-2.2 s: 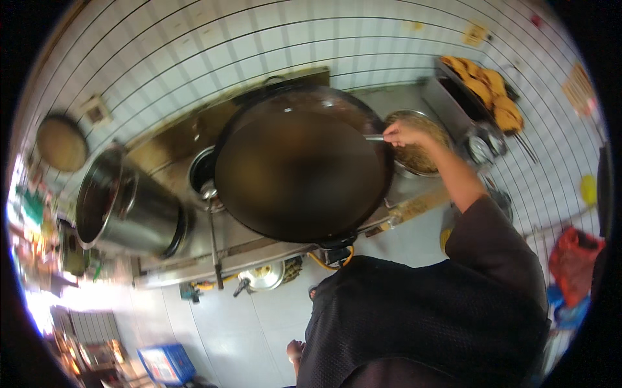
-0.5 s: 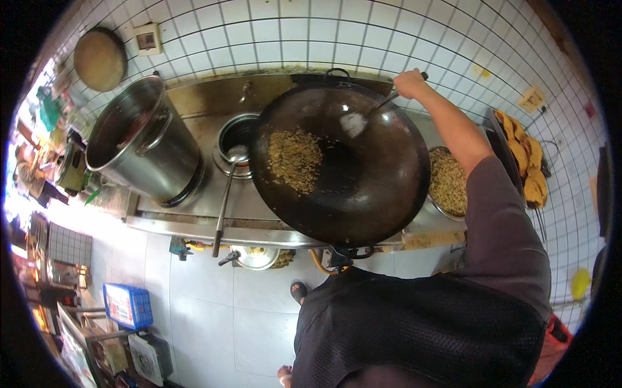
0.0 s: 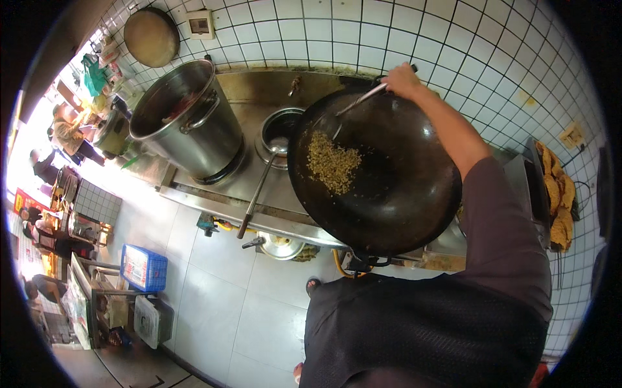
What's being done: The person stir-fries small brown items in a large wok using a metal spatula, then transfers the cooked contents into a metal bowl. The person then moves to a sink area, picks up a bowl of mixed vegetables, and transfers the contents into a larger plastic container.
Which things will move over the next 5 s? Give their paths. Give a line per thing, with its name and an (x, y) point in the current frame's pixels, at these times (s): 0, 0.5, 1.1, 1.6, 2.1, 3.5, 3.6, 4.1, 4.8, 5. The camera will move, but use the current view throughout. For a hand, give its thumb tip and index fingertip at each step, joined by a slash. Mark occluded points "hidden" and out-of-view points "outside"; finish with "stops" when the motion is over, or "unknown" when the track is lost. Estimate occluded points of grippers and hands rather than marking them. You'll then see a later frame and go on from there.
long-handled metal spatula: (363, 98) (355, 113) (430, 130) (362, 171) (479, 178) (375, 192) (369, 196) (405, 203) (453, 197) (418, 179)
left hand: (299, 358)/(300, 356) (296, 349)/(294, 347) (290, 354)/(293, 352) (273, 336)/(275, 335) (269, 299)/(270, 298) (276, 330)/(277, 329) (278, 332)/(278, 331) (280, 317)/(279, 315) (277, 324)/(277, 321) (282, 326)/(282, 323)
right hand: (390, 87)/(391, 84) (385, 90)/(383, 87) (450, 120)/(452, 114) (396, 177)/(397, 179) (505, 207)/(504, 208) (406, 195)/(412, 194) (411, 193)/(418, 193) (421, 204)/(425, 200) (478, 182)/(468, 175) (450, 188)/(438, 179)

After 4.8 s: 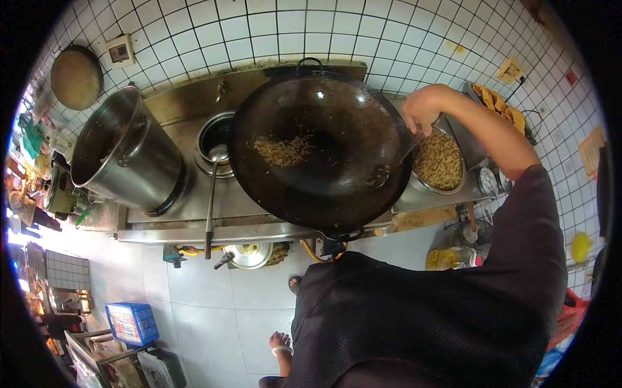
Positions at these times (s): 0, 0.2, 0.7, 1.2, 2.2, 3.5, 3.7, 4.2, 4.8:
long-handled metal spatula: (405, 153) (365, 147) (349, 124) (329, 89) (309, 151) (487, 163) (489, 150) (368, 184) (315, 152)
left hand: (277, 332)/(275, 329) (282, 332)/(281, 330) (281, 334)/(280, 331) (290, 345)/(288, 343) (287, 350)/(285, 347) (258, 292)/(257, 295) (259, 295)/(258, 298) (265, 314)/(265, 311) (286, 338)/(285, 336)
right hand: (426, 132)/(414, 129) (399, 146)/(385, 141) (382, 110)/(372, 112) (350, 70)/(345, 75) (348, 152)/(340, 147) (507, 196)/(507, 186) (512, 181)/(513, 173) (407, 171)/(402, 171) (345, 153)/(351, 151)

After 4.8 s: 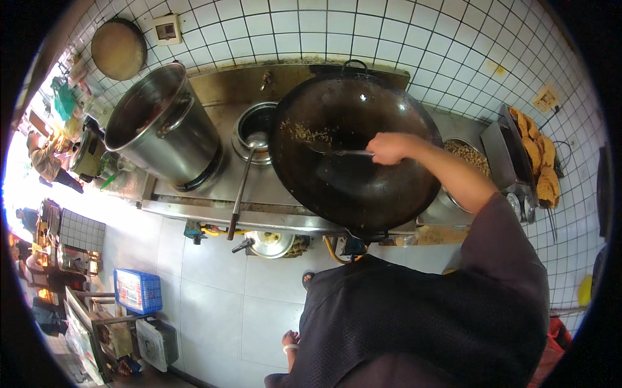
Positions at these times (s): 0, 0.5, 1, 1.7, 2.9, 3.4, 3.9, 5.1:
long-handled metal spatula: (350, 152) (386, 146) (390, 117) (348, 100) (334, 143) (366, 124) (517, 172) (348, 112)
left hand: (290, 331)/(290, 329) (280, 319)/(279, 316) (286, 333)/(286, 331) (292, 336)/(291, 333) (291, 347)/(291, 346) (271, 314)/(271, 310) (266, 280)/(267, 283) (286, 342)/(287, 341)
right hand: (378, 157)/(385, 156) (423, 140)/(414, 139) (419, 105)/(410, 105) (385, 87)/(374, 88) (370, 159)/(363, 149) (395, 157)/(393, 143) (529, 210)/(532, 195) (384, 111)/(380, 107)

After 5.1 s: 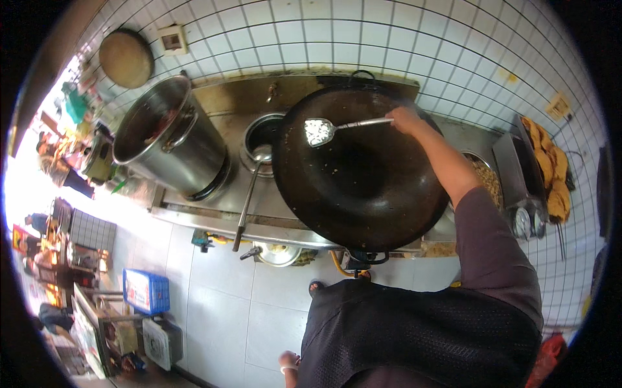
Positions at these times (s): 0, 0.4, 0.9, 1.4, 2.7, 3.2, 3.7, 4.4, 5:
long-handled metal spatula: (357, 124) (327, 107) (354, 123) (390, 134) (335, 159) (368, 127) (512, 198) (464, 183) (443, 204)
left hand: (288, 350)/(289, 349) (305, 359)/(306, 356) (293, 351)/(291, 348) (294, 346)/(293, 343) (289, 345)/(288, 343) (266, 324)/(266, 324) (270, 291)/(269, 295) (283, 317)/(284, 318) (401, 276)/(402, 269)
right hand: (393, 123)/(389, 118) (364, 91)/(357, 87) (385, 104)/(380, 105) (418, 118)/(416, 116) (365, 175)/(367, 176) (389, 161)/(392, 159) (519, 245)/(527, 232) (477, 216)/(476, 201) (448, 226)/(445, 212)

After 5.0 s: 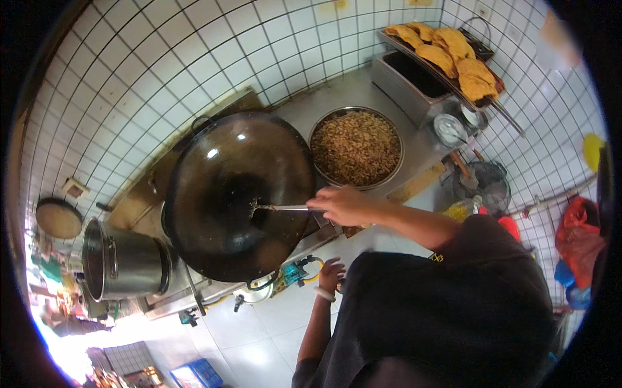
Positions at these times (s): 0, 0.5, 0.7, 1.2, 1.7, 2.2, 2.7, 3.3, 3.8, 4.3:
long-handled metal spatula: (288, 208) (306, 187) stops
steel bowl of stir-fried bits: (357, 148) (358, 150) (362, 157) (379, 192) (381, 189) (379, 194) (374, 202) (376, 182) (359, 151) (341, 97)
left hand: (338, 266)/(337, 258) (353, 198)/(354, 193) (343, 207)/(347, 203) (352, 250)/(362, 244) (357, 245)/(367, 233) (364, 249)/(373, 242) (367, 262)/(373, 250) (326, 207)/(341, 212) (302, 135)/(318, 148) (305, 67)/(305, 81)
right hand: (328, 212)/(317, 201) (402, 130)/(395, 138) (408, 148)/(399, 160) (370, 135)/(370, 144) (362, 134)/(366, 143) (351, 145)/(359, 155) (348, 158)/(355, 166) (389, 133)/(386, 144) (394, 125)/(385, 118) (382, 90)/(381, 89)

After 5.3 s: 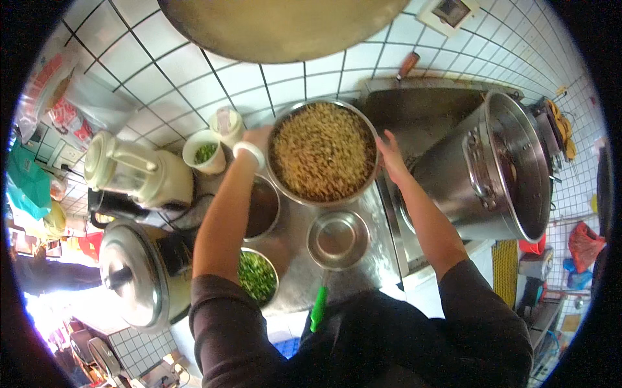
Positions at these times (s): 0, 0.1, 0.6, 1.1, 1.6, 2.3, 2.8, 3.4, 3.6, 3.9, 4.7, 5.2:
left hand: (271, 123)/(264, 127) (269, 136)/(268, 132) (308, 350)/(306, 346) outside outside (425, 381)/(427, 379) outside outside outside outside outside outside
right hand: (379, 137)/(385, 132) (387, 160)/(394, 151) (336, 293)/(327, 298) (372, 263)/(363, 269) (315, 335)/(315, 332) outside outside outside outside outside outside outside

